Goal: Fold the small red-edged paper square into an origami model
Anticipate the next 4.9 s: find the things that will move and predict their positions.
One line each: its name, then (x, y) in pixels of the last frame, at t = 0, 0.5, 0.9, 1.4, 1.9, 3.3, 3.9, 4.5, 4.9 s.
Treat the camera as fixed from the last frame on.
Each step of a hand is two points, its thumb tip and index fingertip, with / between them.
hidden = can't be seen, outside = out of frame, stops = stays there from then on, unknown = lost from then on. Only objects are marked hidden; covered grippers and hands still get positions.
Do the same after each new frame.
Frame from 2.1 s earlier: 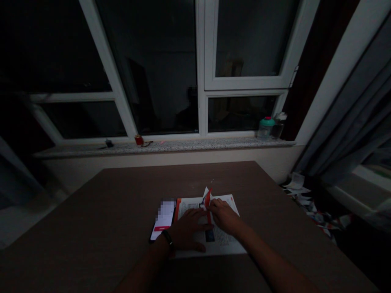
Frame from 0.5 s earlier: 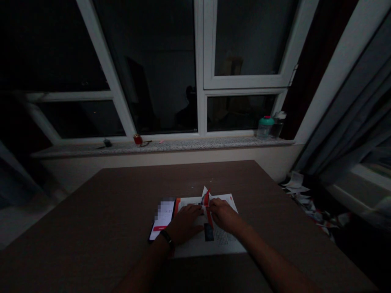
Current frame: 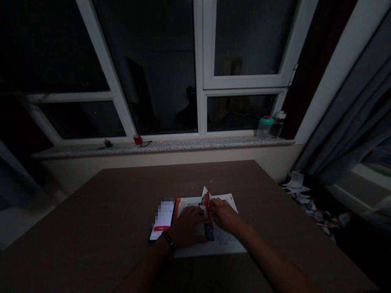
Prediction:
left hand: (207, 244)/(209, 221) (209, 249)/(212, 223) (210, 251)/(215, 227) (208, 264)/(216, 232) (208, 250)/(213, 221) (202, 238)/(209, 218) (203, 243)/(209, 219) (204, 242)/(212, 221) (205, 233)/(210, 220)
right hand: (213, 214)/(208, 214) (212, 215)/(207, 213) (212, 214)/(206, 213) (213, 214)/(207, 213) (213, 214)/(207, 212) (213, 214)/(206, 212) (214, 215)/(208, 213) (212, 223)/(206, 210) (213, 218)/(206, 211)

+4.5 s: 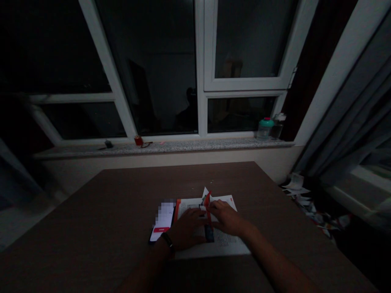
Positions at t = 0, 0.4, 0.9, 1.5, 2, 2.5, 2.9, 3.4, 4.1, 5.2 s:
red-edged folded paper: (206, 205) (206, 205) (206, 203) (201, 206) (197, 207) (203, 210) stops
left hand: (204, 244)/(212, 222) (206, 234)/(210, 221) (203, 229)/(209, 216) (195, 217)/(196, 211) (197, 220)/(199, 209) (199, 228)/(202, 210) (200, 228)/(205, 212) (201, 227)/(206, 217) (200, 228)/(204, 224) (200, 222)/(203, 218)
right hand: (212, 224)/(206, 212) (213, 220)/(206, 213) (216, 211)/(213, 209) (210, 224)/(203, 216) (208, 229)/(203, 227) (214, 209)/(208, 205) (210, 214)/(205, 214) (210, 215)/(204, 214) (213, 223)/(206, 215) (210, 218)/(203, 216)

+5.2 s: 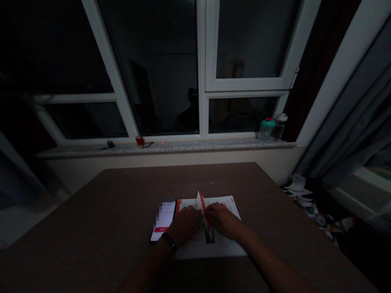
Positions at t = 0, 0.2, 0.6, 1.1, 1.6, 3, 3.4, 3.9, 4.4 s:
left hand: (200, 223)/(203, 218) (200, 223)/(204, 218) (197, 221)/(204, 210) (196, 217)/(200, 211) (194, 216)/(199, 213) (204, 236)/(209, 224) (206, 241)/(211, 225) (204, 236)/(208, 222) (206, 242)/(211, 224)
right hand: (210, 218)/(204, 216) (212, 218)/(204, 215) (215, 222)/(204, 211) (213, 217)/(205, 211) (215, 213)/(209, 208) (211, 219)/(209, 212) stops

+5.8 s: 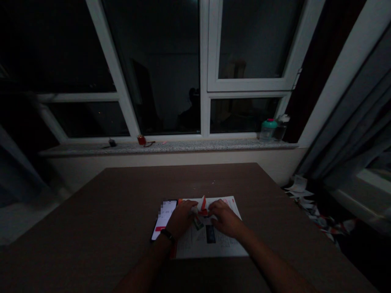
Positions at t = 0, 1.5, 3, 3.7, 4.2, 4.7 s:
left hand: (192, 214)/(197, 206) (209, 247)/(210, 226) (201, 218)/(202, 220) (200, 223)/(206, 215) (201, 226)/(207, 216) (199, 228)/(207, 215)
right hand: (215, 221)/(208, 218) (212, 221)/(209, 217) (217, 211)/(211, 213) (213, 210)/(211, 212) (215, 214)/(209, 215) (218, 218)/(209, 216)

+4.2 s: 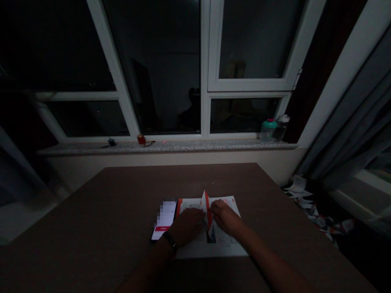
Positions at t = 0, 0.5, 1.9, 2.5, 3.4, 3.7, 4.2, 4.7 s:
left hand: (201, 226)/(206, 216) (199, 228)/(207, 215) (194, 222)/(204, 221) (203, 215)/(203, 219) (204, 226)/(205, 216) stops
right hand: (215, 214)/(209, 215) (217, 218)/(209, 217) (217, 217)/(209, 219) (209, 214)/(209, 218) (210, 223)/(207, 216) (209, 226)/(207, 218) (210, 230)/(204, 214) (208, 234)/(202, 213)

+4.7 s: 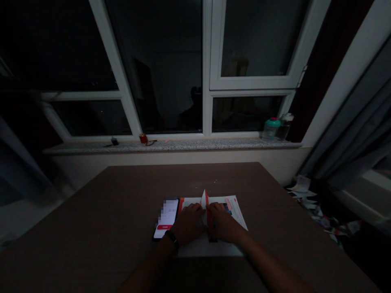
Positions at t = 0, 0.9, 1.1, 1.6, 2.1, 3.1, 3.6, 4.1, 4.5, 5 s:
left hand: (206, 228)/(208, 214) (206, 233)/(208, 215) (205, 226)/(208, 215) (203, 224)/(207, 217) (203, 214)/(205, 216) (207, 233)/(207, 216) (211, 239)/(208, 216) (204, 223)/(208, 214) (204, 223)/(208, 214) (202, 218)/(207, 215)
right hand: (210, 233)/(204, 211) (214, 222)/(206, 215) (214, 219)/(206, 216) (215, 221)/(207, 218) (213, 213)/(209, 214) (214, 228)/(209, 217) (212, 239)/(209, 217) (213, 220)/(207, 214) (213, 219)/(207, 215) (212, 217)/(207, 215)

